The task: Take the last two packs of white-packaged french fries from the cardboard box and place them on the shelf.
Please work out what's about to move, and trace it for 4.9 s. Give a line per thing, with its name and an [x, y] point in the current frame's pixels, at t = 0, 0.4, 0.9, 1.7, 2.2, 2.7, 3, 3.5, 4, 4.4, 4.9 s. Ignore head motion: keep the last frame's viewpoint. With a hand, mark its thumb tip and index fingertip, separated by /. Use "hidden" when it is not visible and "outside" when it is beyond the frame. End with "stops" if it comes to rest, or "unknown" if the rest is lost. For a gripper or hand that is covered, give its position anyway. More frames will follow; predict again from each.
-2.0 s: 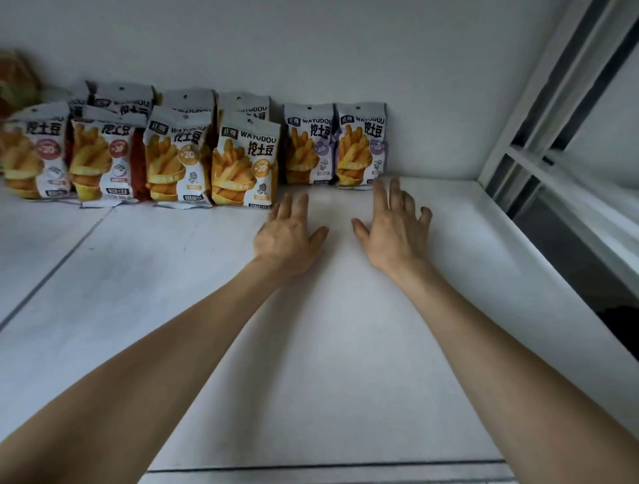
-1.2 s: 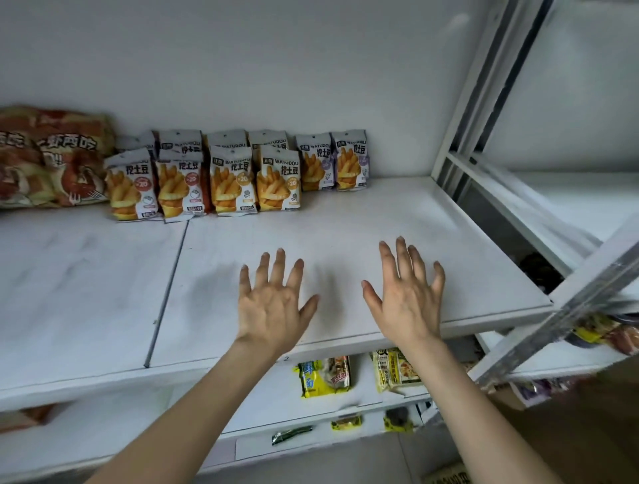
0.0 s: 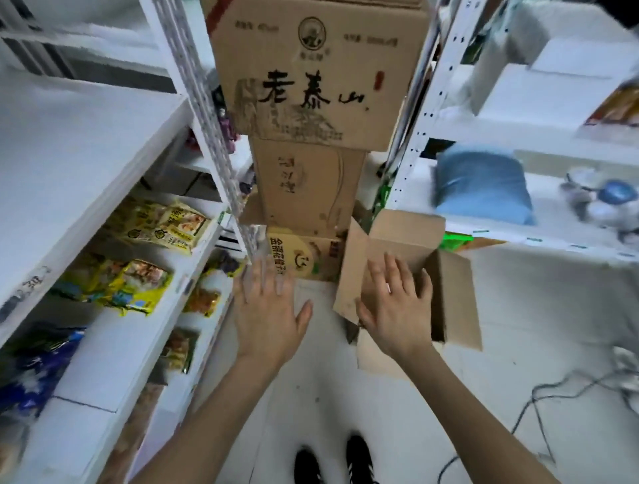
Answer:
white and purple french fries pack: hidden [401, 297] [401, 297] [401, 297] [403, 296] [405, 298] [404, 297] [393, 292] [399, 276] [407, 256] [402, 252]
white and purple french fries pack: hidden [416, 320] [416, 320] [416, 313] [407, 326] [403, 329] [405, 328] [417, 318] [433, 297] [449, 276] [451, 250]
left hand: [309, 297]/[285, 271] [397, 315]/[382, 279] [441, 305]/[429, 278] [402, 296]/[393, 281] [407, 301]/[397, 298] [405, 301]/[401, 299] [403, 299]/[402, 298] [393, 293]/[390, 292] [399, 277]/[397, 276] [406, 258]/[404, 257] [399, 257]/[397, 252]
right hand: [360, 296]/[379, 267] [447, 346]/[468, 324] [464, 331]/[485, 321] [413, 314]/[426, 317] [404, 322]/[412, 328] [401, 323]/[411, 327] [402, 322]/[412, 327] [413, 310]/[422, 319] [429, 291]/[442, 297] [446, 268]/[459, 279] [447, 246]/[460, 250]

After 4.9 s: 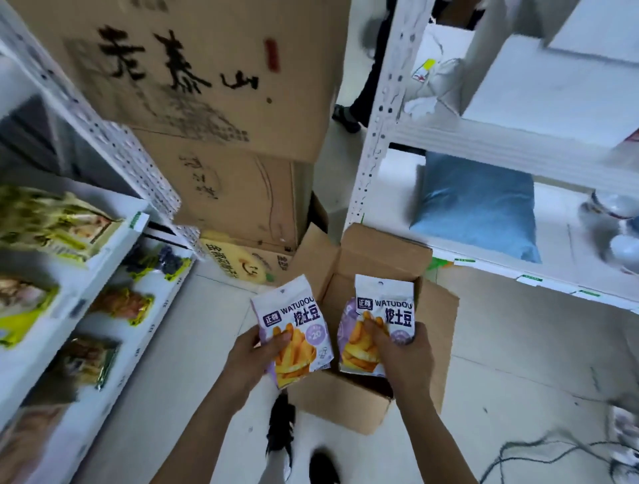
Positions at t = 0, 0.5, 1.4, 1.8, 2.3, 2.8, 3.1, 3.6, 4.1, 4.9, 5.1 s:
white and purple french fries pack: [293, 332] outside hidden outside outside outside outside outside outside outside outside
white and purple french fries pack: [377, 325] [206, 395] outside outside outside outside outside outside outside outside outside
left hand: [291, 336]/[293, 325] outside/[64, 481] unknown
right hand: [369, 320]/[392, 323] [190, 400]/[233, 370] outside outside outside outside outside outside outside outside outside

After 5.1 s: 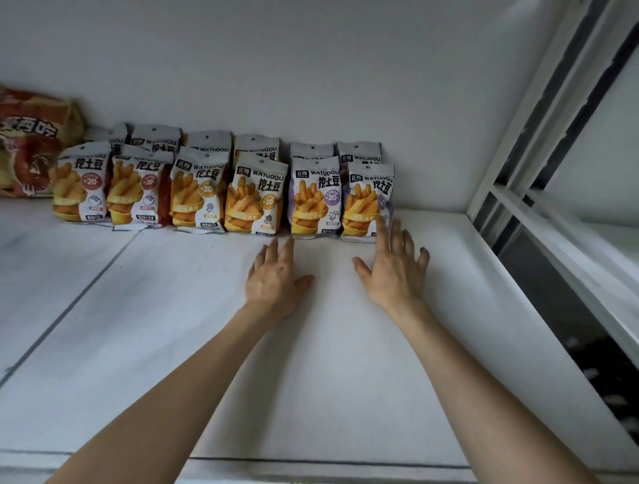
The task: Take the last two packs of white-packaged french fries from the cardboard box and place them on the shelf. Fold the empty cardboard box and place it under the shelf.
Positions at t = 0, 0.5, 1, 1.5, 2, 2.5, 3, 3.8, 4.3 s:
left hand: [311, 271]/[287, 233] [272, 326]/[259, 278] outside/[188, 414] outside unknown
right hand: [356, 254]/[384, 214] [335, 325]/[371, 278] outside/[350, 441] outside unknown

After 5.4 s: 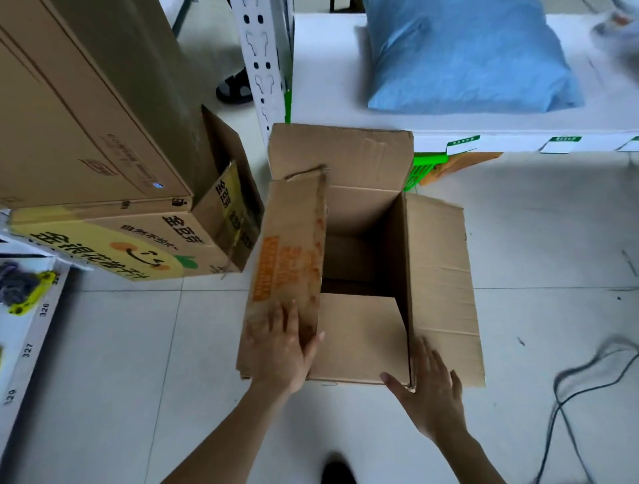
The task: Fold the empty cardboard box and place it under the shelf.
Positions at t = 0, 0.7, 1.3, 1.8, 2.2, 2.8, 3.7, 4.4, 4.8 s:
cardboard box with orange print: [344, 279] [345, 285] [358, 357] [352, 366] [348, 359] [346, 357] [355, 389] [353, 372] [327, 379]
left hand: [322, 327]/[293, 309] [306, 286]/[265, 264] [324, 371]/[268, 346] [318, 375]/[266, 354] [305, 343]/[255, 323] [310, 256]/[265, 215] [301, 298]/[274, 282] [294, 324]/[277, 334] [272, 338]/[249, 341]
right hand: [385, 370]/[421, 333] [435, 311]/[469, 309] [514, 392]/[542, 390] [463, 416]/[455, 382] [382, 395]/[406, 348] [376, 358]/[416, 311] [393, 402]/[432, 361] [392, 323]/[421, 318] [365, 331]/[396, 323]

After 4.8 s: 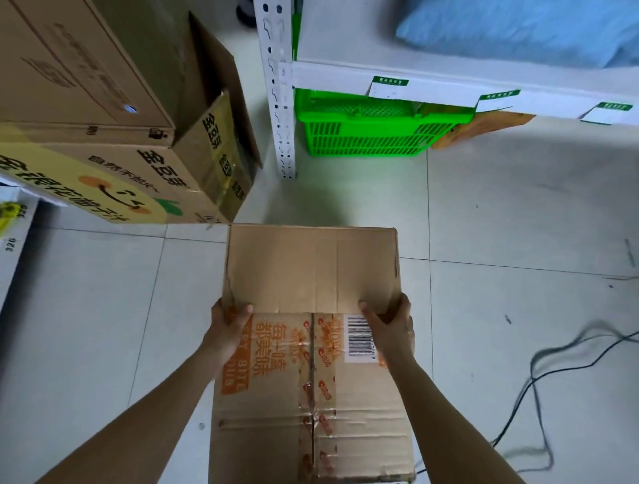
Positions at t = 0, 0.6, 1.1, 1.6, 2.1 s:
cardboard box with orange print: [313, 344] [367, 311] [484, 296] [561, 286] [573, 282]
left hand: [258, 298]/[233, 297] [319, 259]/[292, 258] [434, 253]/[401, 252] [512, 240]/[480, 240] [520, 237]/[488, 238]
right hand: [359, 299]/[391, 293] [418, 273]/[444, 265] [536, 258]/[546, 253] [614, 255]/[626, 251] [635, 242]/[636, 244]

